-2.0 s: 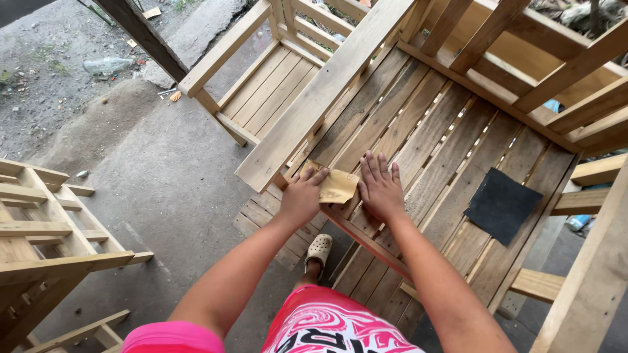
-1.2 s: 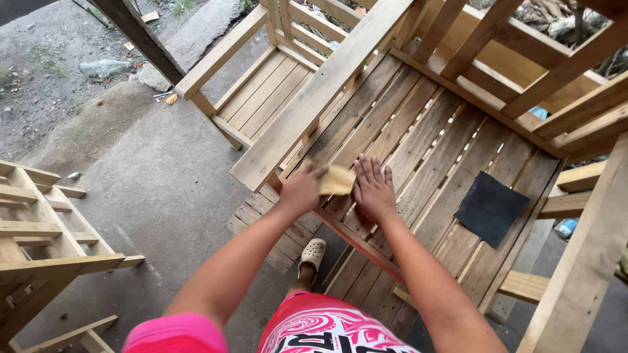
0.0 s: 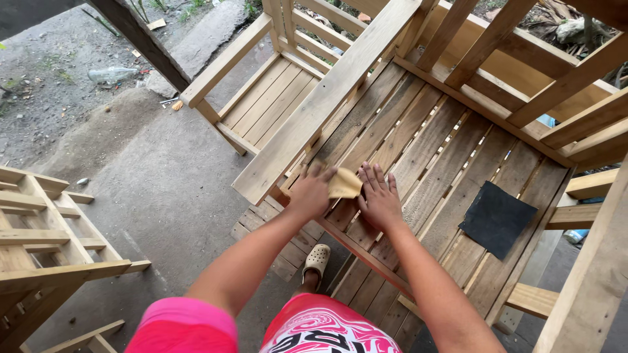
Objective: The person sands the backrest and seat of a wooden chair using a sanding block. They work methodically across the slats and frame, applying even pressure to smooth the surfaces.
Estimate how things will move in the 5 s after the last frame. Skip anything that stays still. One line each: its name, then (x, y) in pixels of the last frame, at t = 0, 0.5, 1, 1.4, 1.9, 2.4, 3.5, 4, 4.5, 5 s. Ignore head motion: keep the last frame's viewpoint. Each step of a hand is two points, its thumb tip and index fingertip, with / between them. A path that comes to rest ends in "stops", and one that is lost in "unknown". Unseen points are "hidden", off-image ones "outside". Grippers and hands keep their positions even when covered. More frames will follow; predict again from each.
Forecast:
tan sandpaper sheet: (339, 182) (354, 163) (369, 143) (362, 154) (345, 179) (392, 116) (360, 160) (380, 123) (377, 116) (377, 111)
left hand: (324, 189)/(333, 176) (335, 166)/(348, 154) (351, 153)/(363, 135) (346, 160)/(355, 145) (328, 185)/(339, 169) (379, 122)/(388, 105) (339, 168)/(352, 146) (360, 133)/(370, 114) (357, 131)/(373, 112) (362, 121)/(369, 109)
right hand: (354, 191)/(358, 162) (356, 188)/(378, 164) (357, 192)/(375, 168) (354, 192)/(373, 167) (356, 194)/(374, 169) (369, 166)/(390, 142) (386, 150)/(403, 128) stops

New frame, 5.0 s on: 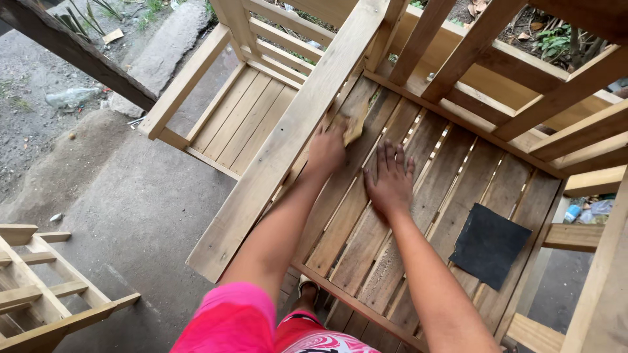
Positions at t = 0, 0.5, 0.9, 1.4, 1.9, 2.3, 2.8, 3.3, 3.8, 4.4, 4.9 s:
tan sandpaper sheet: (352, 126) (353, 148) (358, 131) (354, 147) (353, 148) (366, 148) (381, 161) (365, 153) (375, 139) (381, 131) (379, 129)
left hand: (337, 139)/(344, 124) (336, 144)/(335, 124) (343, 133)/(339, 108) (341, 142)/(339, 116) (340, 146)/(337, 120) (352, 145)/(353, 119) (328, 172)/(319, 158) (330, 182)/(321, 164) (335, 167)/(327, 146) stops
right hand: (364, 167)/(381, 142) (365, 167)/(381, 143) (364, 169)/(380, 144) (365, 167)/(381, 143) (364, 168)/(380, 144) (365, 172)/(380, 144) (371, 157)/(368, 156) (338, 176)/(331, 152) (336, 127)/(340, 109) stops

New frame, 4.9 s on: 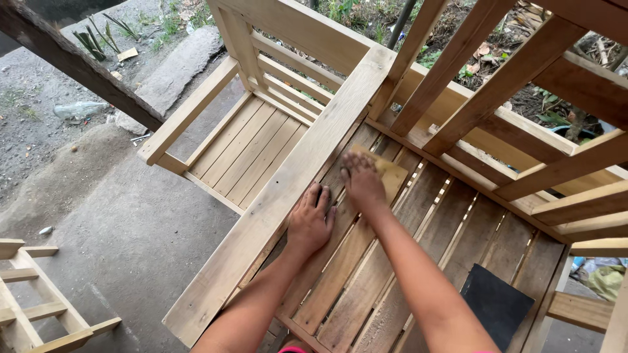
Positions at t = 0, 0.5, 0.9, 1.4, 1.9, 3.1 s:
tan sandpaper sheet: (380, 174) (364, 194) (366, 174) (345, 197) (336, 197) (342, 184)
left hand: (335, 208)/(325, 186) (328, 206)/(326, 191) (305, 260)/(307, 241) (307, 257)/(309, 238) (309, 253)/(310, 238) (308, 252)/(306, 231)
right hand: (338, 167)/(342, 149) (324, 197)/(324, 177) (326, 167)/(333, 145) (304, 192)/(308, 177) (296, 201)/(298, 188) (312, 187)/(321, 190)

